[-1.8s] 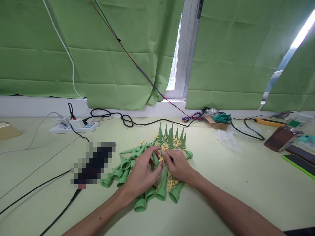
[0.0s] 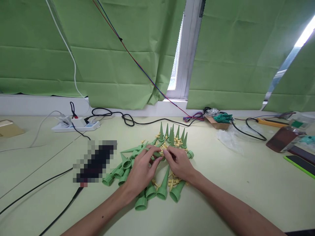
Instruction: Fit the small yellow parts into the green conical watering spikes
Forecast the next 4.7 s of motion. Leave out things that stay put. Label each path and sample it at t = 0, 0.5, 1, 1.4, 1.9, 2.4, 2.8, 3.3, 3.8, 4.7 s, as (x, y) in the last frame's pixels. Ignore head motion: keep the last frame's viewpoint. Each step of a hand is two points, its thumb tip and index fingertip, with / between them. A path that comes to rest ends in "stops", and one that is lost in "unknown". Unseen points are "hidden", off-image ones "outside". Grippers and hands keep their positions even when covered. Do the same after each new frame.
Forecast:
green conical watering spike: (157, 154) (156, 155) (156, 156) (156, 157) (156, 158) (156, 156) (158, 154) (165, 155) (179, 145) (179, 148)
left hand: (160, 156)/(163, 153) (159, 156)/(162, 155) (160, 158)/(162, 156) (161, 159)/(163, 156) (160, 159)/(164, 156) (161, 158)/(163, 153) (160, 162)/(162, 141) (162, 160)/(162, 144) (161, 159)/(163, 150) (162, 160)/(165, 157)
right hand: (165, 151)/(172, 160) (163, 154)/(170, 163) (164, 153)/(171, 162) (164, 153)/(170, 163) (163, 152)/(170, 163) (164, 149)/(171, 159) (159, 159)/(160, 156) (166, 148)/(170, 155) (180, 135)/(186, 144) (178, 138)/(183, 146)

